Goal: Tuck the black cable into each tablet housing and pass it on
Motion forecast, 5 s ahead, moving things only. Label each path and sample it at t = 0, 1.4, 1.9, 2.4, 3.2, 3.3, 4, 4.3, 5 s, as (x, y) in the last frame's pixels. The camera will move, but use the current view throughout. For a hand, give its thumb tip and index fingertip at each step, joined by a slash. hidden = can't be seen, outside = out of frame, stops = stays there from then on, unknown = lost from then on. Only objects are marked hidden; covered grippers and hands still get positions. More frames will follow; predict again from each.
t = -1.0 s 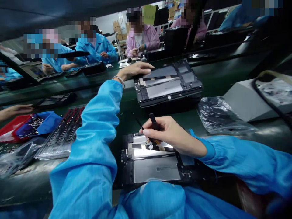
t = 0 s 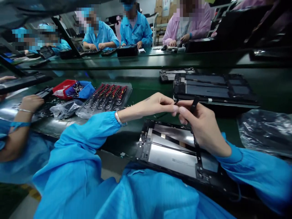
black tweezers: (194, 107) hidden hidden (198, 122) (190, 121) (193, 120) (207, 134) stops
black flat cable: (176, 103) hidden hidden (164, 135) (174, 117) (175, 116) (180, 129) (180, 129) (182, 130)
left hand: (186, 111)/(173, 118) (159, 107)/(161, 113) (119, 157)/(123, 156) (147, 145)/(143, 137) (176, 114)/(171, 119) (172, 117)/(172, 116) (165, 124)/(167, 126) (168, 131)/(171, 130) (167, 132)/(169, 132)

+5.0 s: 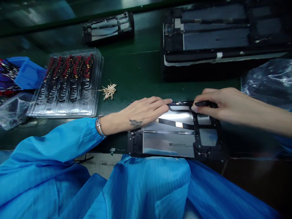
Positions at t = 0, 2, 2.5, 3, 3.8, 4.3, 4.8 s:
black tablet housing: (174, 130) (173, 129) (179, 142) hidden (217, 123) (225, 122) (181, 150)
black tweezers: (206, 105) (197, 165) (200, 172) hidden outside outside (236, 164)
black flat cable: (179, 109) (191, 112) (191, 112) hidden hidden hidden hidden
left hand: (160, 114)/(162, 113) (177, 99)/(173, 104) (182, 99)/(180, 100) (193, 64)/(181, 77) (181, 79)/(159, 102) (186, 84)/(161, 100) (167, 100)/(167, 80)
right hand: (191, 108)/(191, 109) (222, 176)/(171, 150) (180, 150)/(174, 145) (288, 143)/(277, 118) (244, 110)/(240, 108) (262, 103)/(255, 94) (195, 163)/(183, 165)

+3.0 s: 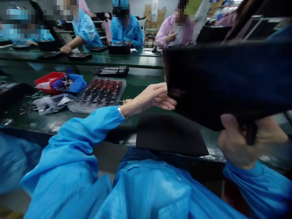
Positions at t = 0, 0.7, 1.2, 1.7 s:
black tablet housing: (228, 82) (189, 111) (190, 108) (174, 125)
black tweezers: (250, 133) (226, 122) (228, 121) (201, 133)
left hand: (178, 88)/(174, 94) (174, 96)/(163, 107) (176, 97)/(164, 107) (167, 107)/(167, 99)
right hand: (218, 122)/(214, 114) (206, 115)/(204, 113) (211, 110)/(208, 107) (183, 142)/(175, 134)

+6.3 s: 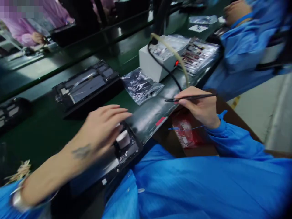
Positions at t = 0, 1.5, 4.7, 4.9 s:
black tablet housing: (107, 158) (97, 160) (70, 188) (70, 188)
black tweezers: (191, 97) (84, 114) (51, 155) (37, 158)
black flat cable: (167, 100) (78, 137) outside (38, 163)
left hand: (115, 126)/(129, 115) (70, 152)/(77, 144) outside (61, 179)/(66, 168)
right hand: (176, 100)/(174, 98) (70, 130)/(79, 129) (28, 160)/(52, 162) (15, 173)/(48, 167)

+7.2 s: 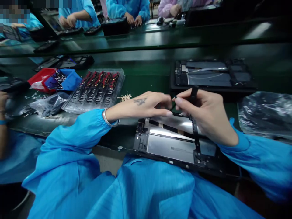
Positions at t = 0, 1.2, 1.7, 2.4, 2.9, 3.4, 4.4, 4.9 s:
black tweezers: (193, 96) hidden hidden (206, 107) (190, 110) (205, 119) (209, 121) (210, 120)
black flat cable: (174, 100) hidden hidden (181, 108) (173, 106) (178, 117) (183, 120) (183, 119)
left hand: (171, 114)/(167, 109) (156, 101)/(158, 106) (117, 150)/(120, 149) (180, 114)/(164, 117) (176, 101)/(168, 106) (155, 113)/(154, 114) (165, 120)/(168, 121) (165, 120)/(169, 120)

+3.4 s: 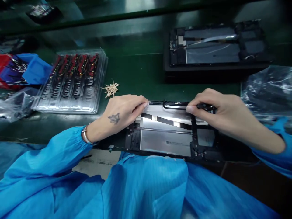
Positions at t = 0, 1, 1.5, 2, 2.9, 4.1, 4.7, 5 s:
black tablet housing: (171, 131) (171, 131) (171, 131) (171, 131) (171, 131) (191, 118) (236, 84) (214, 92)
black tweezers: (205, 108) (209, 108) (210, 108) (207, 107) (202, 109) outside outside outside
black flat cable: (173, 107) (179, 109) (179, 109) (179, 108) (184, 109) hidden hidden hidden
left hand: (146, 105)/(145, 105) (159, 112)/(162, 113) (158, 112)/(163, 111) (159, 112)/(167, 108) (168, 110)/(179, 106) (183, 72)/(188, 72) (189, 47)/(156, 89) (177, 58)/(156, 89)
right hand: (187, 108)/(187, 111) (190, 109)/(193, 112) (191, 108)/(194, 111) (194, 107)/(194, 110) (192, 108)/(195, 111) (234, 135)/(229, 124) (258, 95)/(248, 76) (244, 92)/(231, 80)

